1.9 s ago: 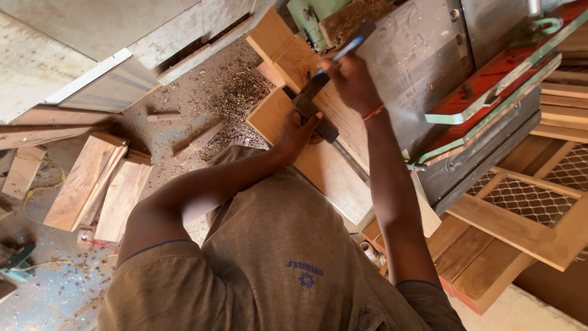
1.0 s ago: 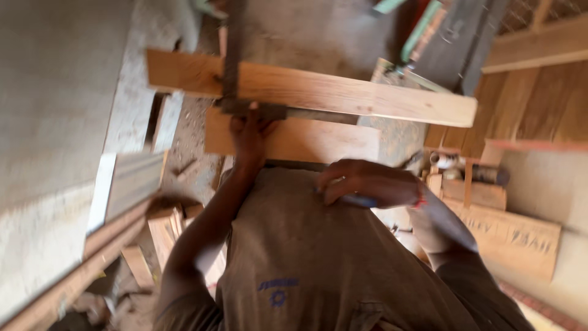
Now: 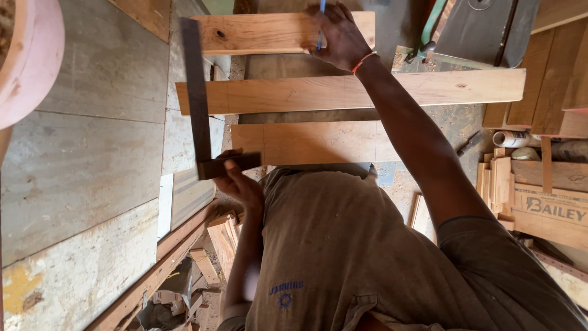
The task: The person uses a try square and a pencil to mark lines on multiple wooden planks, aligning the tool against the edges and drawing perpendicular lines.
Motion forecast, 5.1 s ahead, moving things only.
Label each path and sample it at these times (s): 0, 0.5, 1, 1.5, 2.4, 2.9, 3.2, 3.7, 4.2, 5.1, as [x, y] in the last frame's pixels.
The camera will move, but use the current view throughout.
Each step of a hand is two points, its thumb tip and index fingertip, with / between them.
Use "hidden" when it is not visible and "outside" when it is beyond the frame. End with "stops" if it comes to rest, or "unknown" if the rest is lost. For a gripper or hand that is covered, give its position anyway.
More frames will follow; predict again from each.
metal try square: [198, 115] [144, 100] [163, 90] [145, 95] [138, 131] [175, 55] [154, 83] [321, 101] [452, 84] [428, 66]
blue pen: [321, 23] [493, 70] [530, 69] [535, 89] [545, 129] [537, 142] [504, 134] [488, 122] [485, 124] [454, 113]
long wooden plank: [349, 93] [340, 97] [357, 88] [356, 97] [348, 127] [340, 105] [303, 108] [294, 108] [291, 100] [279, 101]
short wooden plank with a dark knot: [283, 33] [297, 28] stops
left hand: [228, 162]/[229, 154] [177, 136]/[174, 138] [181, 106]/[171, 96] [173, 117]/[160, 110] [169, 146]/[152, 135] [182, 86]/[174, 67] [169, 112]/[163, 103] [328, 148]/[321, 127] [426, 137]/[436, 114] [406, 121]/[411, 102]
right hand: [306, 53]/[311, 14] [473, 71]/[481, 63] [524, 68]/[543, 66] [524, 83]/[537, 85] [536, 117]/[545, 120] [531, 127]/[541, 128] [495, 120]/[503, 125] [476, 110]/[483, 110] [489, 113]/[478, 112] [450, 108]/[442, 102]

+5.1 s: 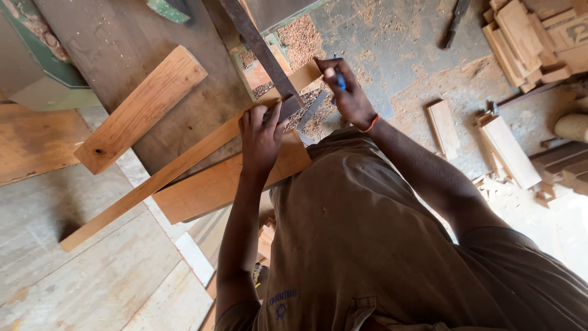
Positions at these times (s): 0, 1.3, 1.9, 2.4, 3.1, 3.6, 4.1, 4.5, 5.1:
metal try square: [268, 63] [271, 69] [199, 116] [157, 129] [151, 124] [152, 126] [152, 127] [152, 129] [136, 143]
blue pen: [339, 75] [327, 107] [277, 139] [204, 147] [186, 141] [174, 144] [186, 148] [175, 147] [192, 153]
long wooden plank: [207, 147] [194, 151] [190, 147] [185, 137] [188, 136] [188, 137] [188, 138] [187, 139] [191, 133]
left hand: [287, 122]/[279, 102] [285, 127]/[277, 106] [209, 161]/[203, 143] [173, 172]/[159, 153] [165, 170]/[157, 151] [165, 169]/[158, 151] [162, 168]/[157, 151] [163, 169]/[158, 153] [149, 183]/[138, 165]
right hand: [328, 76]/[324, 70] [312, 108]/[305, 100] [272, 144]/[262, 134] [196, 153]/[189, 143] [183, 145]/[171, 136] [174, 147]/[155, 135] [174, 152]/[175, 136] [175, 150]/[162, 137] [184, 157]/[179, 145]

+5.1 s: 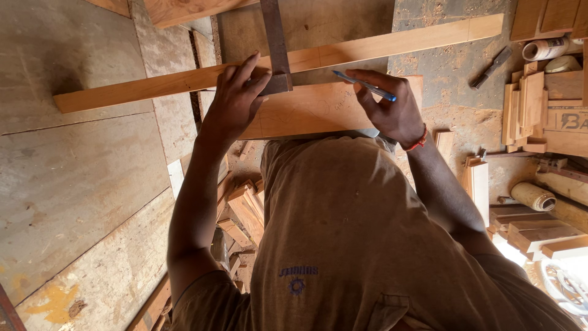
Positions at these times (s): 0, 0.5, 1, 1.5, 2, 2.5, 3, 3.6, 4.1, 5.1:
metal try square: [277, 48] [276, 52] [277, 56] [275, 58] [275, 58] [276, 58] [238, 64] [238, 69] [236, 72] [228, 52]
blue pen: [366, 85] [336, 85] [324, 83] [319, 80] [310, 76] [308, 80] [340, 92] [304, 93] [274, 85] [299, 76]
long wooden plank: [280, 63] [280, 63] [280, 63] [280, 63] [280, 63] [280, 63] [280, 63] [280, 63] [280, 63] [265, 68]
left hand: [266, 101]/[267, 74] [267, 104]/[268, 77] [268, 105]/[268, 78] [258, 99]/[265, 81] [258, 98]/[266, 82] [259, 98]/[265, 81] [233, 109]/[231, 88] [232, 112]/[230, 92] [231, 109]/[230, 97] [223, 109]/[229, 91]
right hand: [355, 86]/[350, 71] [330, 89]/[320, 71] [318, 86]/[308, 70] [313, 82]/[305, 67] [305, 80]/[295, 63] [305, 82]/[292, 64] [331, 92]/[324, 80] [300, 96]/[287, 82] [267, 88]/[255, 75] [294, 88]/[279, 65]

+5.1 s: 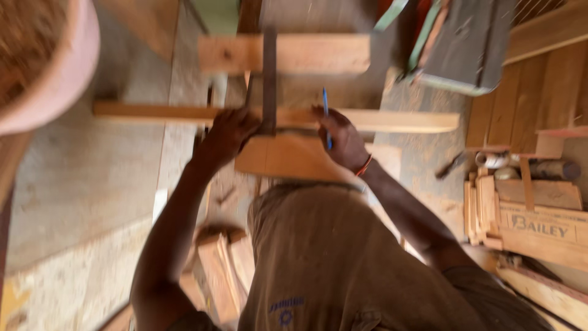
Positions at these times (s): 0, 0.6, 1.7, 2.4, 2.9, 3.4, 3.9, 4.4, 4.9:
metal try square: [269, 92] [285, 89] [279, 122] [275, 112] [277, 104] [272, 104] [269, 102] [271, 107] [268, 107]
blue pen: [326, 118] [382, 119] [343, 133] [336, 121] [337, 122] [341, 118] [330, 109] [259, 101] [252, 102]
long wooden plank: [280, 118] [322, 124] [338, 124] [363, 123] [359, 116] stops
left hand: [251, 135]/[261, 121] [277, 151]/[272, 127] [300, 158]/[295, 147] [320, 149]/[311, 123] [318, 137]/[313, 121] [319, 137]/[313, 123] [314, 132]/[309, 126] [311, 129]/[309, 119] [310, 132]/[307, 125]
right hand: [320, 126]/[312, 106] [367, 136]/[369, 118] [329, 162]/[326, 139] [322, 160]/[321, 139] [326, 156]/[323, 137] [325, 151]/[324, 133] [345, 107]/[325, 97] [252, 100]/[259, 106] [245, 106]/[254, 106]

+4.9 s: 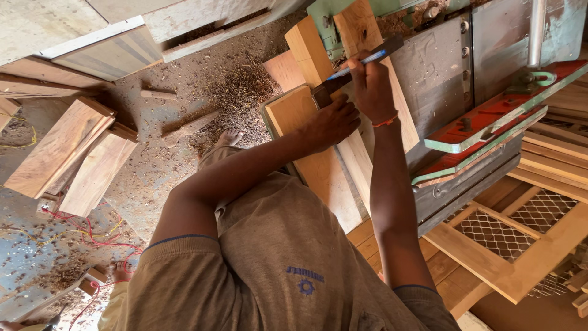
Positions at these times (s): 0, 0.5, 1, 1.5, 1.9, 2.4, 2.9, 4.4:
metal try square: [342, 78] [351, 74] [350, 68] [346, 61] [345, 60] [346, 57] [342, 53] [343, 50]
blue pen: [356, 64] [377, 135] [373, 132] [371, 129] [370, 131] [372, 125] [376, 75] [403, 208]
left hand: [340, 129]/[345, 122] [347, 129]/[354, 122] [340, 128]/[351, 120] [340, 135]/[348, 118] [340, 129]/[349, 117] [345, 118]/[351, 115] [343, 114]/[349, 110] [338, 117]/[354, 106]
right hand: [353, 60]/[350, 68] [352, 144]/[364, 132] [343, 140]/[363, 135] [338, 135]/[364, 134] [338, 134]/[363, 134] [346, 130]/[362, 129] [373, 76]/[369, 64] [388, 205]/[402, 197]

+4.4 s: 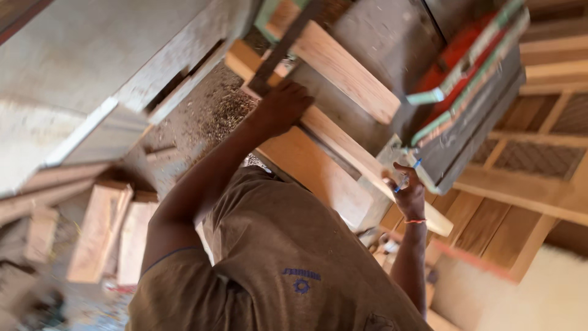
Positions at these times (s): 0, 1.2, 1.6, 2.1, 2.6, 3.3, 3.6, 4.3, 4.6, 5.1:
metal try square: [277, 55] [314, 115] [367, 94] [383, 141] [404, 173] [370, 154] [403, 173] [419, 182] stops
blue pen: [402, 177] [391, 156] [412, 163] [421, 220] [414, 221] [409, 210] [397, 202] [406, 209] [406, 210] [409, 214]
long wooden plank: [340, 143] [355, 122] [364, 124] [330, 118] [333, 121] [338, 113] [331, 112] [360, 125] [363, 126] [373, 129]
left hand: [299, 116]/[310, 100] [329, 118]/[329, 108] [344, 131]/[333, 120] [355, 118]/[348, 116] [379, 202]/[386, 190] [335, 179]/[348, 167] [363, 193]/[376, 181] [383, 192]/[397, 182] stops
right hand: [387, 179]/[396, 166] [370, 160]/[378, 156] [392, 160]/[403, 152] [428, 210]/[426, 212] [421, 211]/[415, 212] [407, 201]/[405, 201] [401, 195]/[398, 190] [410, 200]/[404, 195] [413, 201]/[406, 195] [418, 208]/[415, 199]

